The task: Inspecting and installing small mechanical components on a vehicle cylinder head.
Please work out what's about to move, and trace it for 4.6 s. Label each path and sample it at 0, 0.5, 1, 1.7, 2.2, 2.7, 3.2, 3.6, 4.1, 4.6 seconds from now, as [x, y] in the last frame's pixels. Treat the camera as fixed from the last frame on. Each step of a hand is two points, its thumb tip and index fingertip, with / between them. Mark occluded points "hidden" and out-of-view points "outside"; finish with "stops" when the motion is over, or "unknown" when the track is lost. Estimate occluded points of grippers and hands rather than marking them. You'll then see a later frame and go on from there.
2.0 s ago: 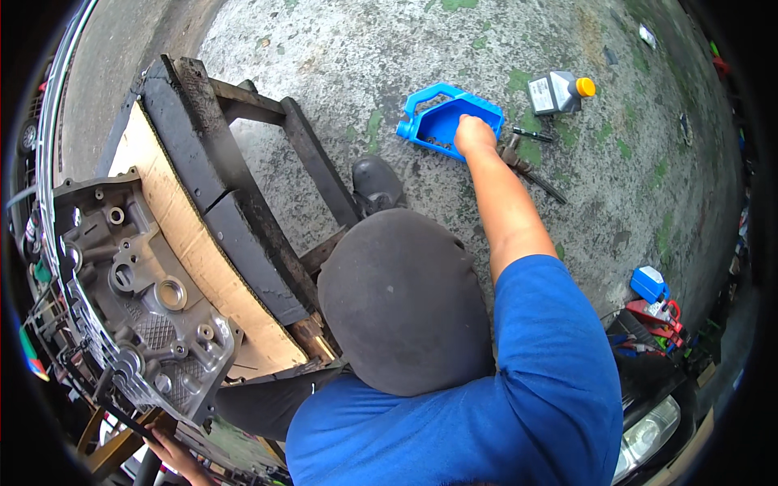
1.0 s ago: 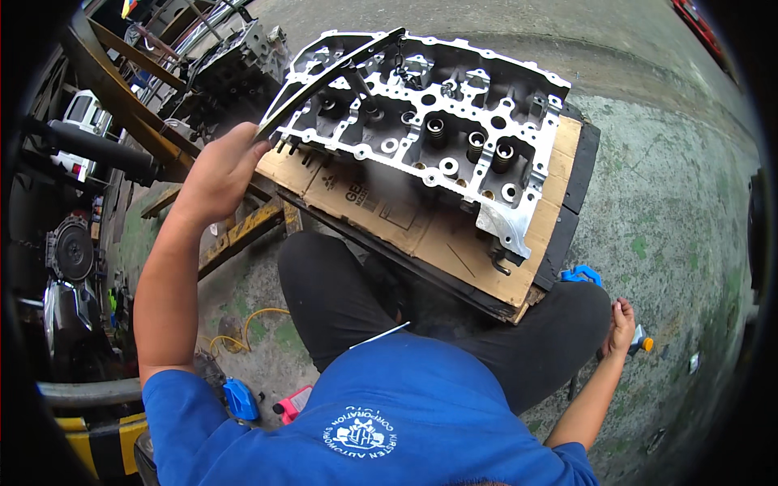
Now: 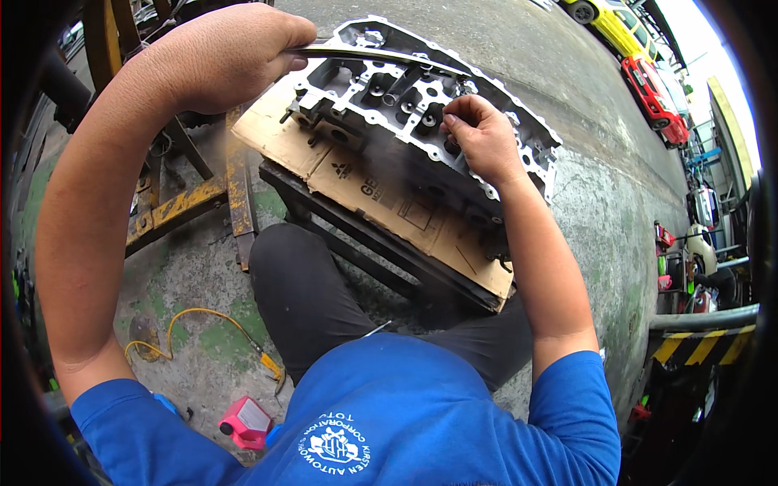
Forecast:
long metal valve spring compressor lever: [377, 55] [379, 57] [391, 63] [392, 64] [391, 57] [399, 63] [390, 61] [391, 63] [394, 60] [400, 57]
left hand: [294, 59]/[283, 57] [301, 66]/[288, 64] [318, 70]/[308, 68] [316, 69]/[308, 66] [299, 61]/[293, 58] [308, 67]/[302, 61] [296, 66]/[292, 60] [300, 69]/[294, 62] [299, 64]/[292, 60] [303, 64]/[285, 64]
right hand: [445, 118]/[444, 113] [438, 115]/[440, 113] [441, 121]/[444, 120] [449, 122]/[447, 114] [438, 127]/[441, 119] [435, 123]/[438, 118] [444, 126]/[437, 116] [442, 123]/[427, 112] [449, 118]/[434, 108] [455, 129]/[451, 114]

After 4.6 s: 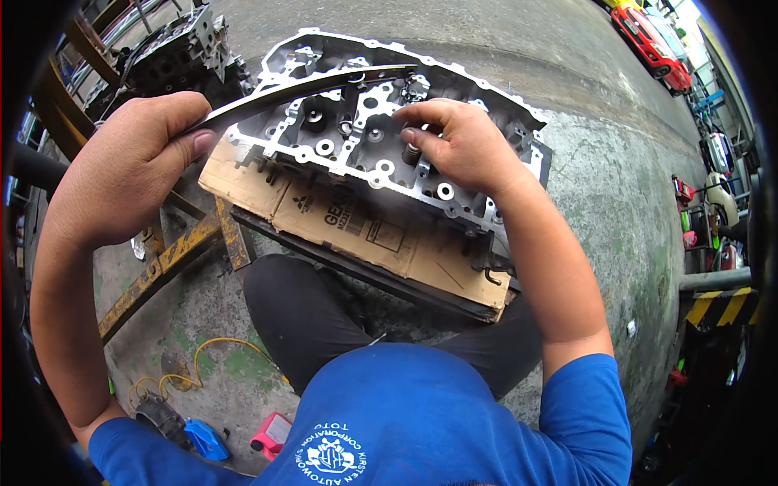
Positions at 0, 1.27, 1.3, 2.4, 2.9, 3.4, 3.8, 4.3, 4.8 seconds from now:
long metal valve spring compressor lever: [304, 86] [347, 124] [346, 125] [348, 130] [345, 110] [348, 113] [341, 116] [348, 103] [341, 105]
left hand: [200, 138]/[185, 144] [277, 201]/[268, 205] [277, 202]/[269, 205] [283, 206]/[282, 202] [275, 185]/[267, 192] [282, 188]/[268, 198] [275, 194]/[260, 208] [279, 173]/[262, 180] [277, 178]/[265, 184]
right hand: [406, 139]/[401, 121] [390, 130]/[390, 113] [390, 131]/[390, 113] [392, 129]/[386, 111] [446, 140]/[438, 119] [407, 100]/[409, 80] [394, 83]/[408, 78] [425, 88]/[409, 74] [407, 104]/[398, 83]

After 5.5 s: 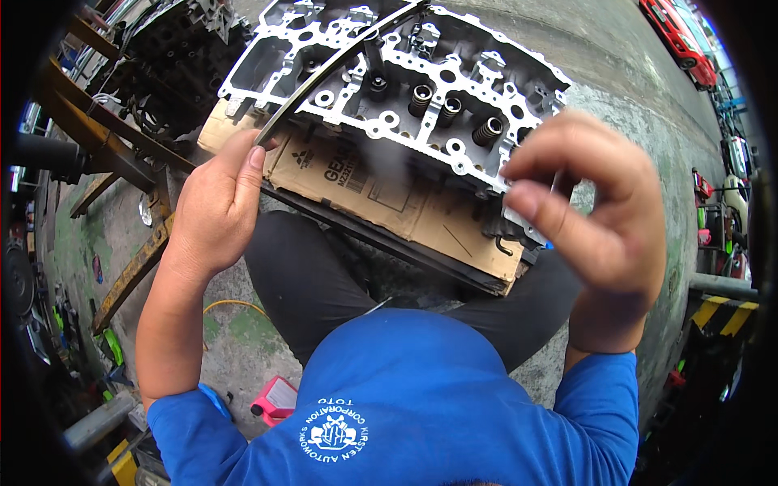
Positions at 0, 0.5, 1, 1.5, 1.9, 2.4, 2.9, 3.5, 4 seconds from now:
long metal valve spring compressor lever: [331, 62] [349, 55] [344, 61] [271, 107] [271, 113] [340, 63] [337, 62] [345, 63] [350, 69]
thin metal pick: [459, 241] [459, 241] [459, 241] [459, 241] [459, 241] [453, 238] [479, 199] [418, 56] [412, 57]
left hand: [259, 149]/[268, 140] [273, 136]/[276, 129] [271, 137]/[272, 133] [260, 130]/[268, 119] [264, 132]/[271, 116] [278, 141]/[277, 133] [271, 141]/[275, 137] [255, 138]/[272, 158] [261, 154]/[268, 167]
right hand: [515, 202]/[522, 178] [424, 84]/[429, 63] [394, 68]/[397, 55] [391, 71]/[403, 45] [475, 325]/[473, 295] [456, 246]/[465, 242] [480, 180]/[470, 154] [429, 49]/[421, 46] [423, 56]/[417, 51]

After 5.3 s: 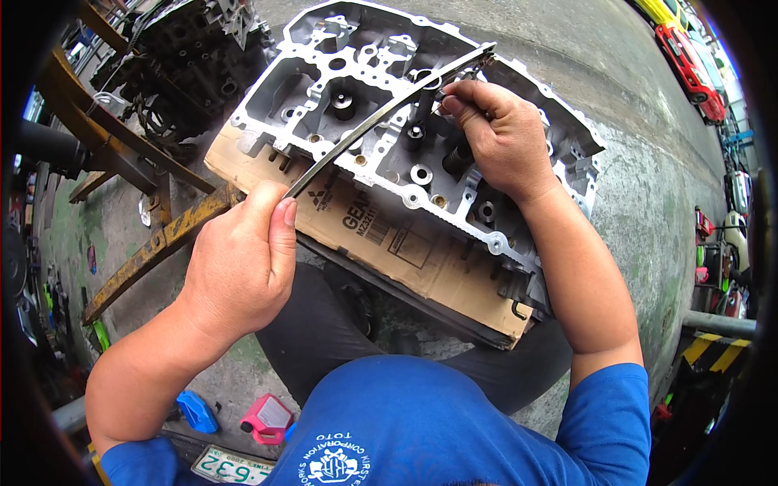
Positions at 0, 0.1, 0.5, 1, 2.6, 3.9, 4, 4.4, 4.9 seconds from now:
left hand: [283, 202]/[284, 211] [284, 202]/[283, 211] [286, 213]/[281, 214] [299, 217]/[293, 214] [296, 208]/[289, 205] stops

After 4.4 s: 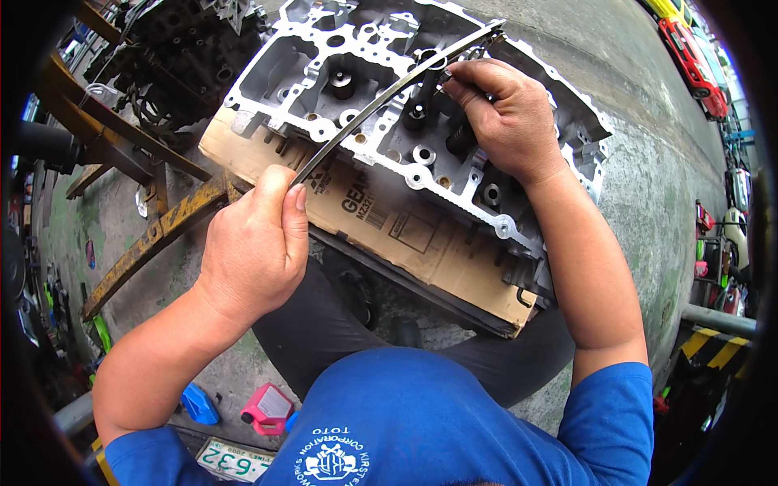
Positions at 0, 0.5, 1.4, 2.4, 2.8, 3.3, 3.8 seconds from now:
long metal valve spring compressor lever: [388, 94] [387, 92] [387, 91] [357, 114] [331, 126] [340, 155] [341, 165]
thin metal pick: [440, 83] [440, 84] [441, 83] [452, 98] [459, 108] [505, 95] [492, 106]
left hand: [299, 190]/[291, 187] [299, 188]/[291, 185] [300, 187]/[292, 184] [264, 207]/[267, 210] [249, 239]/[246, 234] [254, 245]/[247, 242] [254, 247]/[247, 241]
right hand: [452, 88]/[446, 78] [452, 89]/[449, 75] [451, 86]/[446, 76] [478, 80]/[468, 74] [480, 93]/[470, 89] [536, 80]/[529, 74] [513, 94]/[516, 81]

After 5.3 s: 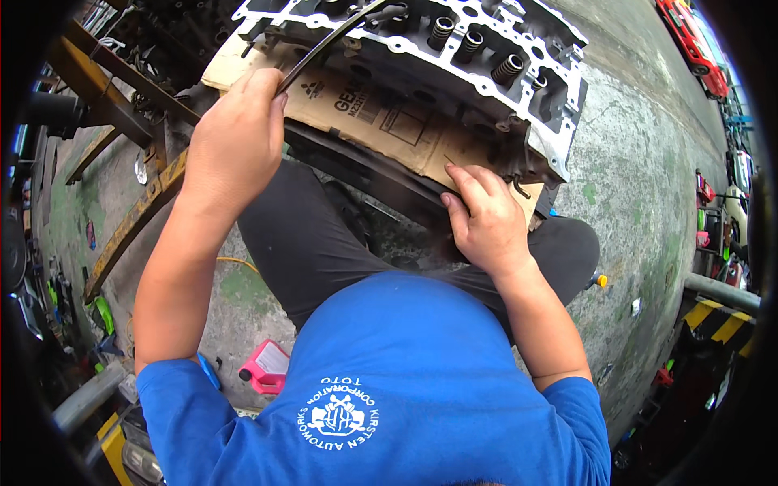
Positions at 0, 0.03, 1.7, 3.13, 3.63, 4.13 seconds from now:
long metal valve spring compressor lever: [331, 39] [327, 43] [262, 17] stops
left hand: [276, 100]/[272, 77] [278, 96]/[275, 77] [380, 183]/[383, 174] [391, 234]/[393, 224] [394, 237]/[395, 227] [394, 248]/[395, 237]
right hand: [451, 202]/[453, 173] [450, 202]/[452, 173] [578, 239]/[578, 233] [588, 252]/[591, 256] [577, 265]/[591, 254] [576, 255]/[588, 249]

